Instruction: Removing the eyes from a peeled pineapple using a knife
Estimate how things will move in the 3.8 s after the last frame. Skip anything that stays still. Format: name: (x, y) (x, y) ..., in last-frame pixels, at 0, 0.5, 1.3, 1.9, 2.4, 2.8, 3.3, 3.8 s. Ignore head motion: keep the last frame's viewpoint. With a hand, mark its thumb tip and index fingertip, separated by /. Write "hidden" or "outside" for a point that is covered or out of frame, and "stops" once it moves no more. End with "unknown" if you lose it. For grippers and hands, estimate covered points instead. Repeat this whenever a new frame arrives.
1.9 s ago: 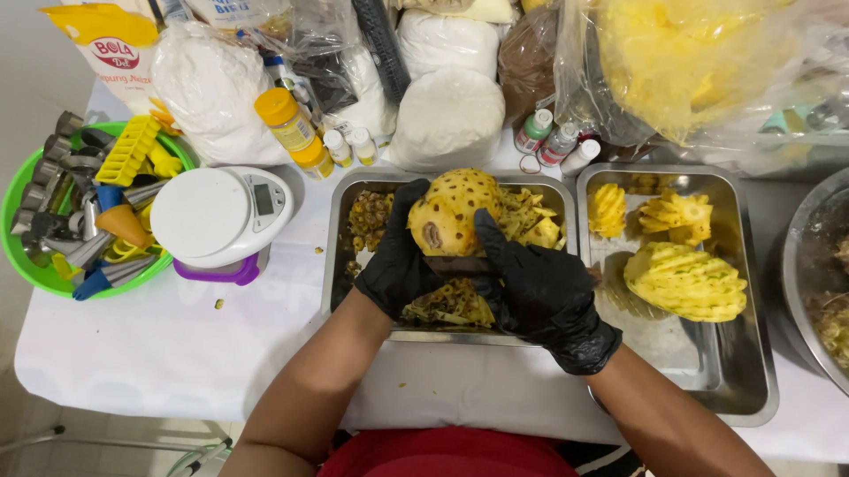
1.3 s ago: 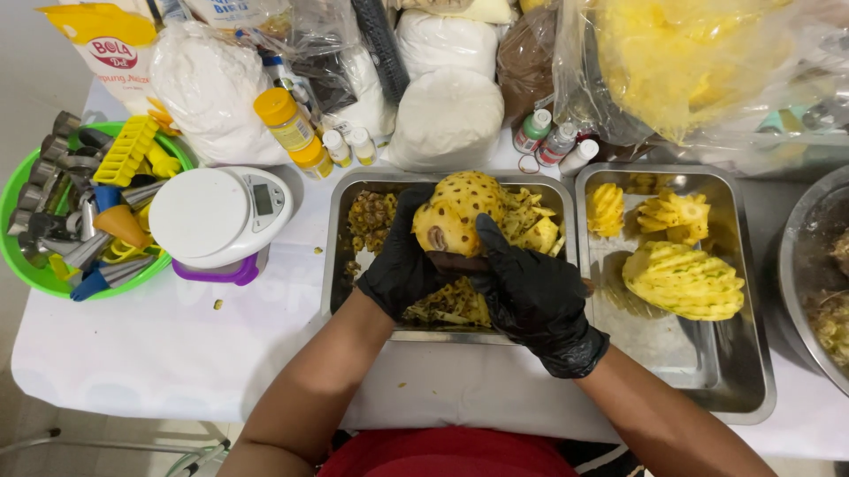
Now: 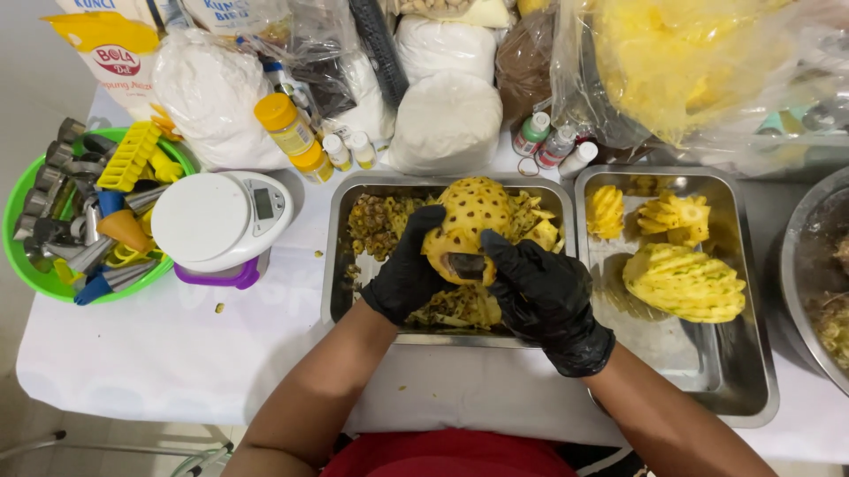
peeled pineapple with brown eyes: (470, 225) (459, 228) (452, 200) (445, 200) (446, 196) (460, 206) (444, 198) (437, 198)
knife with wooden handle: (478, 269) (537, 231) (530, 194) (489, 242) (533, 192) (530, 218) (528, 198) (486, 235)
left hand: (439, 210)/(481, 212) (424, 211)/(465, 190) (401, 189)/(452, 178) (415, 183)/(453, 178) (417, 190)/(434, 174) (451, 210)/(442, 183) (453, 257)/(436, 216) (433, 217)/(431, 170)
right hand: (494, 276)/(491, 240) (535, 237)/(551, 202) (510, 214)/(532, 194) (491, 230)/(515, 201) (502, 220)/(517, 194) (512, 221)/(517, 200) (525, 232)/(525, 217) (519, 249)/(526, 214)

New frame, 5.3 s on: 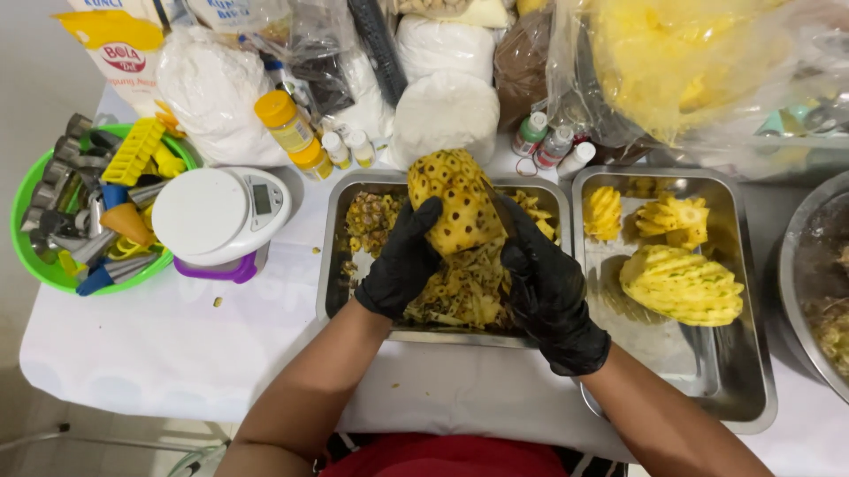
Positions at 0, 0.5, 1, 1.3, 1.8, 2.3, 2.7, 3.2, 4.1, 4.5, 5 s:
peeled pineapple with brown eyes: (454, 200) (457, 200) (454, 202) (451, 199) (450, 197) (451, 203) (453, 207) (441, 195) (431, 190) stops
knife with wooden handle: (507, 223) (498, 216) (491, 217) (489, 220) (490, 216) (479, 212) (472, 216) (475, 233) (459, 228) stops
left hand: (445, 199)/(445, 178) (456, 215)/(450, 172) (456, 238)/(451, 165) (452, 216)/(427, 158) (445, 218)/(440, 157) (467, 245)/(438, 168) (447, 234)/(447, 164) (440, 230)/(423, 160) (448, 233)/(389, 166) (451, 232)/(400, 167) (455, 248)/(391, 160)
right hand: (506, 249)/(515, 218) (501, 246)/(513, 212) (495, 252)/(506, 212) (496, 248)/(505, 211) (491, 243)/(501, 213) (466, 227)/(481, 206) (506, 252)/(496, 208) (517, 269)/(500, 224) (516, 272)/(486, 222) (514, 258)/(485, 222) (486, 268)/(492, 244)

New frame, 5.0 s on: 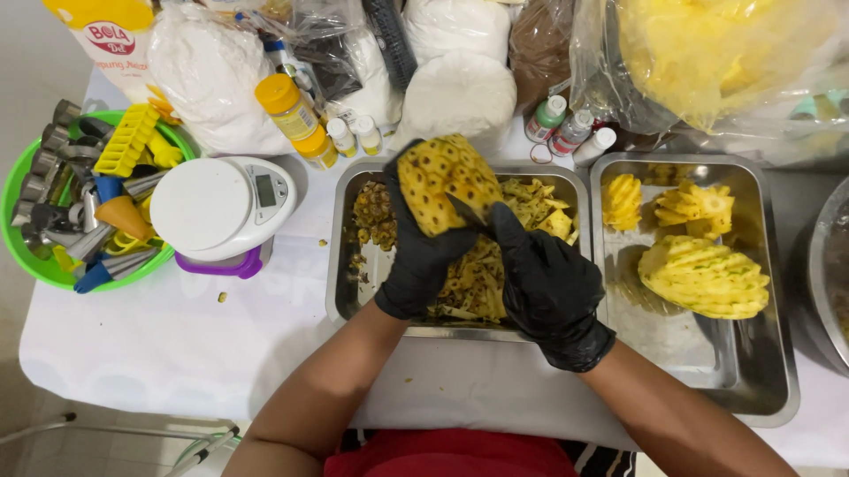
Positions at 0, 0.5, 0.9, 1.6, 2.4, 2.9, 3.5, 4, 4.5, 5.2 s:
peeled pineapple with brown eyes: (450, 184) (454, 186) (451, 187) (454, 187) (452, 186) (457, 194) (450, 185) (457, 188) (465, 191) (474, 206)
knife with wooden handle: (475, 220) (481, 220) (502, 216) (487, 252) (479, 237) (483, 223) (488, 215) (510, 216) (510, 210) (507, 222)
left hand: (473, 243)/(404, 150) (461, 231)/(418, 153) (453, 220)/(418, 153) (453, 213)/(435, 161) (480, 228)/(418, 156) (475, 230)/(424, 152) (469, 224)/(407, 149) (457, 214)/(432, 158) (457, 227)/(434, 156) (484, 248)/(444, 160)
right hand: (505, 264)/(511, 239) (503, 258)/(500, 236) (505, 246)/(511, 213) (542, 261)/(564, 218) (501, 261)/(514, 231) (502, 245)/(514, 213) (503, 240)/(502, 208) (517, 239)/(514, 198) (517, 231)/(536, 219) (536, 246)/(533, 241)

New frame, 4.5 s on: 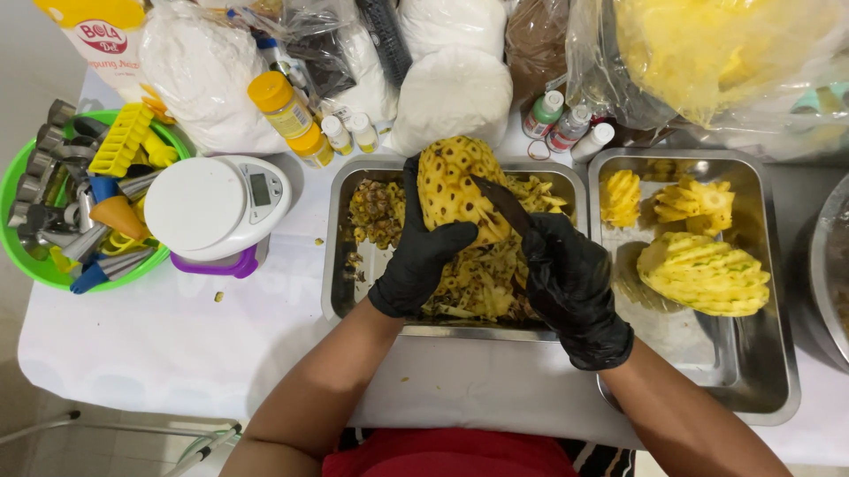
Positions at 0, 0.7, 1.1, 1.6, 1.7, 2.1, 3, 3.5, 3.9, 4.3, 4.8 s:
peeled pineapple with brown eyes: (463, 191) (471, 206) (477, 213) (482, 210) (479, 205) (482, 207) (511, 213) (505, 213) (487, 200) (490, 207) (470, 197)
knife with wooden handle: (508, 209) (505, 221) (572, 215) (582, 200) (580, 200) (556, 194) (589, 200) (574, 196) (586, 205) (596, 212) (572, 211)
left hand: (454, 227)/(431, 156) (481, 249)/(440, 160) (492, 274)/(453, 152) (512, 266)/(455, 157) (512, 258)/(451, 154) (514, 257)/(459, 154) (507, 237)/(474, 168) (523, 260)/(471, 170) (483, 225)/(462, 173) (476, 202)/(471, 176) (421, 177)/(463, 176)
right hand: (515, 231)/(534, 218) (534, 246)/(532, 241) (573, 245)/(584, 230) (575, 224)/(580, 236) (570, 221)/(581, 219) (550, 219)/(546, 189) (554, 221)/(569, 198) (534, 222)/(556, 205) (525, 218)/(543, 218) (538, 217)/(566, 207) (539, 230)/(531, 197)

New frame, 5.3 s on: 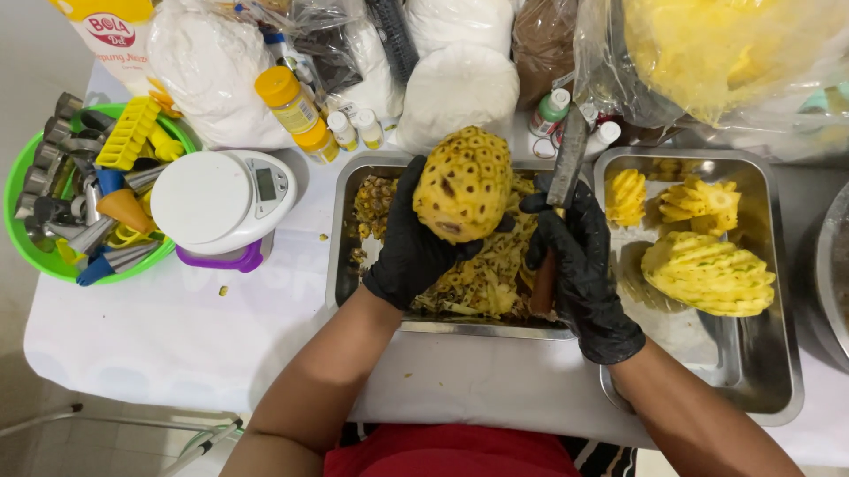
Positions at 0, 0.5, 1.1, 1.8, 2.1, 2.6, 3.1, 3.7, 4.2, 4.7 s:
peeled pineapple with brown eyes: (463, 186) (480, 214) (487, 219) (494, 201) (501, 201) (499, 203) (492, 212) (493, 211) (506, 201) (452, 183)
knife with wooden handle: (560, 199) (559, 195) (557, 195) (565, 198) (572, 202) (568, 204) (566, 213) (569, 219) (582, 200) (562, 189)
left hand: (423, 170)/(460, 153) (429, 221)/(434, 200) (445, 177)/(481, 168) (504, 257)/(468, 154) (504, 251)/(472, 154) (503, 229)/(475, 152) (496, 253)/(469, 156) (505, 251)/(469, 161) (503, 260)/(455, 161) (410, 177)/(438, 155)
right hand: (530, 223)/(538, 179) (521, 224)/(547, 173) (516, 233)/(562, 174) (505, 243)/(575, 179) (502, 237)/(575, 174) (495, 239)/(584, 172) (499, 242)/(577, 176) (511, 245)/(577, 182) (522, 242)/(578, 179) (518, 232)/(571, 176)

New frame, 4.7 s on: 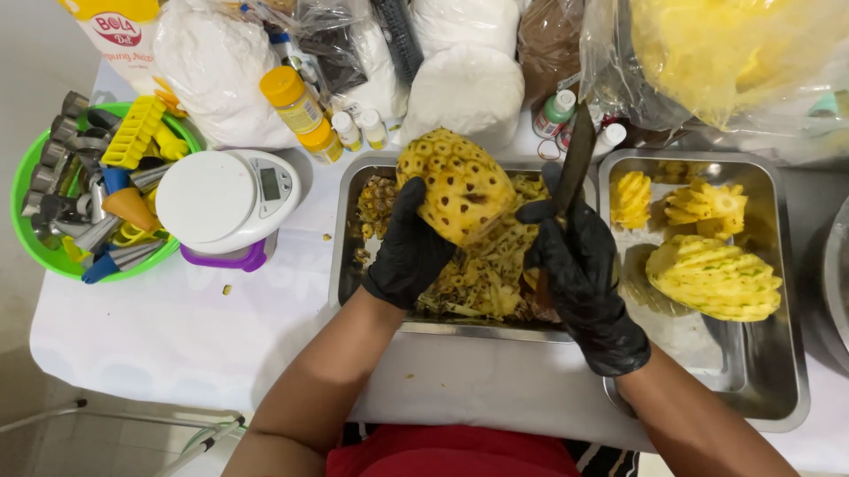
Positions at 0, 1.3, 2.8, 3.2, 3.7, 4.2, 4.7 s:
peeled pineapple with brown eyes: (456, 186) (446, 193) (470, 197) (442, 182) (444, 184) stops
knife with wooden handle: (568, 192) (488, 212) (496, 201) (499, 206) (488, 204) stops
left hand: (414, 179)/(442, 157) (398, 158)/(441, 146) (429, 143)/(472, 140) (389, 147)/(432, 125) (389, 133)/(438, 125) (397, 137)/(447, 128) (399, 123)/(447, 119)
right hand: (522, 235)/(577, 178) (517, 250)/(545, 224) (506, 243)/(524, 215) (513, 246)/(532, 220) (505, 243)/(520, 214) (504, 247)/(518, 212) (510, 256)/(523, 219)

